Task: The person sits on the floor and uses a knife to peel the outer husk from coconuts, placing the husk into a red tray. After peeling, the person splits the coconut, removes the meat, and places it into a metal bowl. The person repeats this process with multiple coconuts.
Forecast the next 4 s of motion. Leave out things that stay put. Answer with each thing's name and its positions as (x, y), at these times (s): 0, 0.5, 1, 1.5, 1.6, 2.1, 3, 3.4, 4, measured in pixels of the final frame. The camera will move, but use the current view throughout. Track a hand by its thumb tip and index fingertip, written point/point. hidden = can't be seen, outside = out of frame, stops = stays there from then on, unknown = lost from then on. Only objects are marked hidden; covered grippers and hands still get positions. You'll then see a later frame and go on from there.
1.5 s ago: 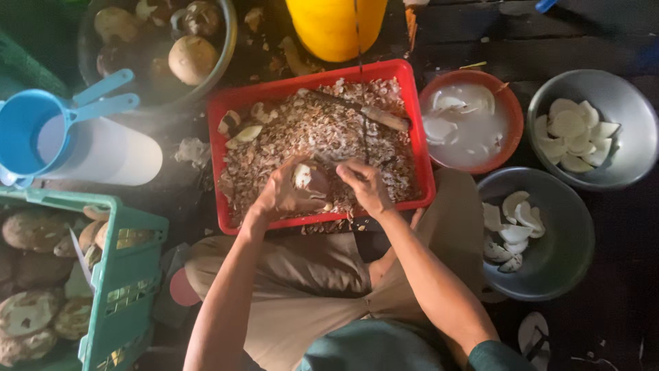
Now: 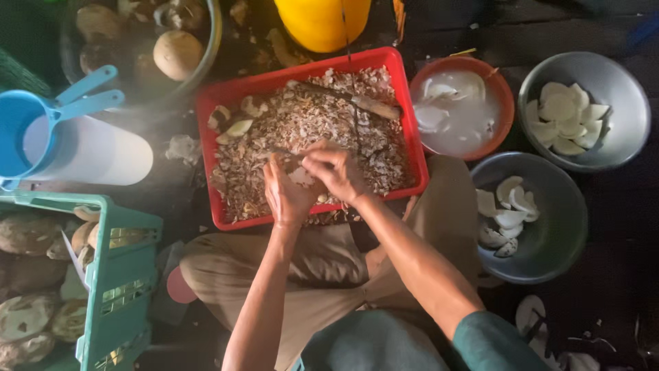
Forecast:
small peeling knife: (293, 156) (305, 152) (302, 159) (302, 156) (296, 162) (290, 163) (304, 153) (301, 152) (318, 163)
left hand: (322, 172)/(292, 157) (322, 178)/(290, 154) (318, 171)/(291, 158) (322, 178)/(287, 156) (324, 180)/(287, 155) (315, 175)/(286, 156) (329, 181)/(294, 152) (332, 185)/(293, 152) (318, 192)/(299, 146)
right hand: (310, 163)/(306, 160) (318, 159)/(316, 153) (311, 164)/(310, 160) (314, 160)/(312, 155) (308, 159)/(307, 155) (313, 169)/(309, 162) (317, 159)/(313, 154) (312, 160)/(309, 157) (328, 161)/(326, 160)

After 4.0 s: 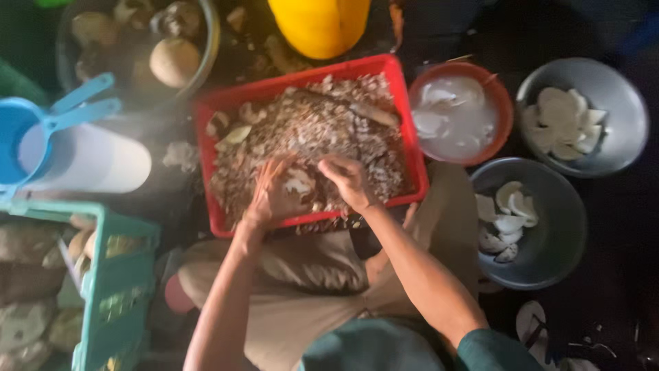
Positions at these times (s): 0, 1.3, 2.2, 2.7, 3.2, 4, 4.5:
partly peeled coconut: (295, 190) (300, 175) (295, 188) (293, 177) (296, 175) stops
small peeling knife: (315, 164) (278, 149) (272, 166) hidden hidden (301, 152) (306, 156)
left hand: (315, 193)/(295, 147) (313, 189)/(282, 155) (315, 185)/(299, 166) (319, 181)/(294, 163) (320, 192)/(282, 151) (323, 181)/(293, 155) (320, 188)/(286, 155)
right hand: (325, 161)/(323, 160) (290, 160)/(290, 158) (293, 165)/(292, 164) (301, 159)/(296, 156) (311, 163)/(310, 160) stops

